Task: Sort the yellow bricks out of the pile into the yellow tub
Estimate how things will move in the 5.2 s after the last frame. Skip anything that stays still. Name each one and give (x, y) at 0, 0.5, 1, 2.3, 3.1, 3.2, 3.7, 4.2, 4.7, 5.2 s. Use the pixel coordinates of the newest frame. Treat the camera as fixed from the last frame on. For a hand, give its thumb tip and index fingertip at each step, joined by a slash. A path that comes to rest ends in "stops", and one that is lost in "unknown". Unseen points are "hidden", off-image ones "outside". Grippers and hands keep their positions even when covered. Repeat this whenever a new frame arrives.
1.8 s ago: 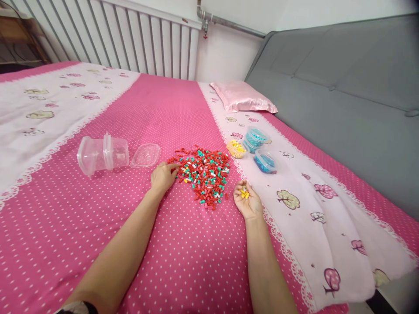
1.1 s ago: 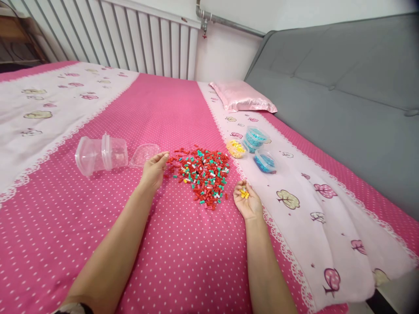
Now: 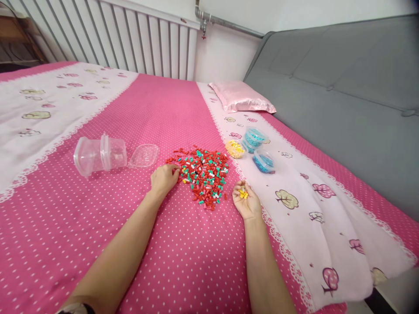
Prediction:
left hand: (178, 170)/(179, 169) (182, 171)/(185, 167) (179, 172)/(184, 168) (178, 174)/(178, 172) (177, 174)/(176, 174) (176, 172)/(176, 175) (176, 173)/(178, 172) (176, 175)/(178, 176) (178, 180)/(179, 177) (180, 177)/(181, 177)

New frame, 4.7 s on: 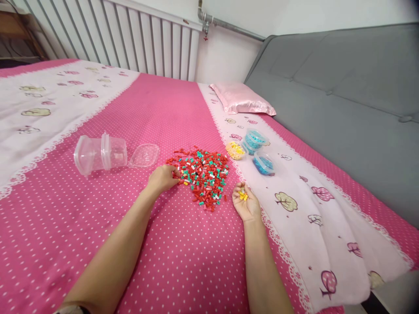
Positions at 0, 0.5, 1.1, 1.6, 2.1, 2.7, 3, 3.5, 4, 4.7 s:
left hand: (179, 180)/(179, 178) (181, 178)/(181, 177) (172, 160)/(178, 163) (179, 173)/(182, 171) (178, 173)/(178, 172) (176, 160)/(174, 161) (169, 156)/(173, 158) (185, 175)/(189, 172) (183, 175)/(186, 174) (175, 163)/(176, 163)

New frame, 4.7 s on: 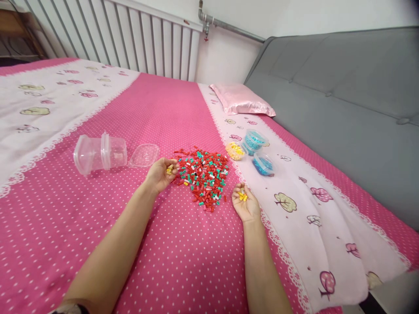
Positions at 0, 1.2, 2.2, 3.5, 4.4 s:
handful of yellow bricks: (243, 195) (243, 196) (243, 196) hidden (248, 147)
small bunch of yellow bricks: (170, 169) hidden (185, 175) hidden hidden
left hand: (175, 163)/(176, 163) (189, 180)/(181, 182) (187, 167)/(188, 166) (248, 227)/(250, 201) (231, 214)/(231, 198)
right hand: (244, 186)/(245, 183) (243, 185)/(244, 184) (242, 184)/(244, 184) (236, 202)/(230, 195) (260, 138)/(250, 137)

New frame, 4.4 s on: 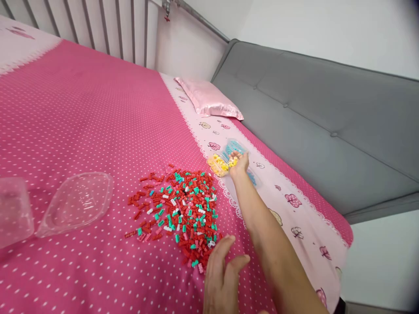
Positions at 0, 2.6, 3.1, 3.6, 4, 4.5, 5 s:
handful of yellow bricks: (232, 162) (222, 167) stops
pile of red, green and white bricks: (183, 210) (182, 213) (177, 214) (178, 214) (172, 212) (176, 212) (179, 218)
right hand: (247, 154)/(237, 153) (201, 179)/(199, 172) (191, 181)/(179, 174) (197, 167)/(194, 163) (190, 188)/(174, 198) (214, 222)/(199, 264) (216, 233)/(203, 243)

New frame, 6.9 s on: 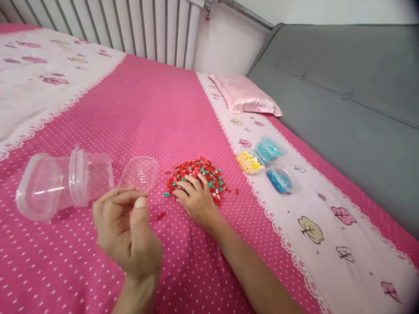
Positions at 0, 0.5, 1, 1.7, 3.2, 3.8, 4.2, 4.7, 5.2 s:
clear plastic lid: (139, 175) (139, 175) (139, 175) (144, 170) (211, 183) (253, 155) (248, 154) stops
right hand: (179, 199)/(173, 194) (230, 178)/(237, 175) (201, 190)/(211, 172) (214, 187)/(220, 172) (214, 215)/(210, 166) (246, 158)/(263, 148) (239, 162)/(255, 151) (242, 165)/(253, 152) (241, 168)/(243, 146)

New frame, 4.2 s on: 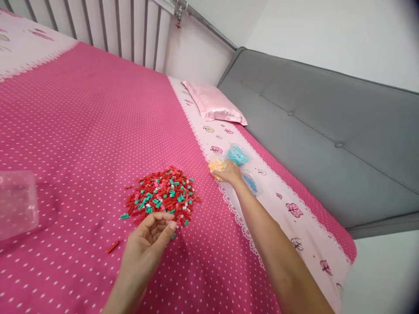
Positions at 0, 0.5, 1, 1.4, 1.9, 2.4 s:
right hand: (212, 172)/(225, 161) (214, 175)/(224, 162) (214, 178)/(214, 156) (207, 166)/(210, 158) (212, 174)/(215, 156) (221, 172)/(226, 163)

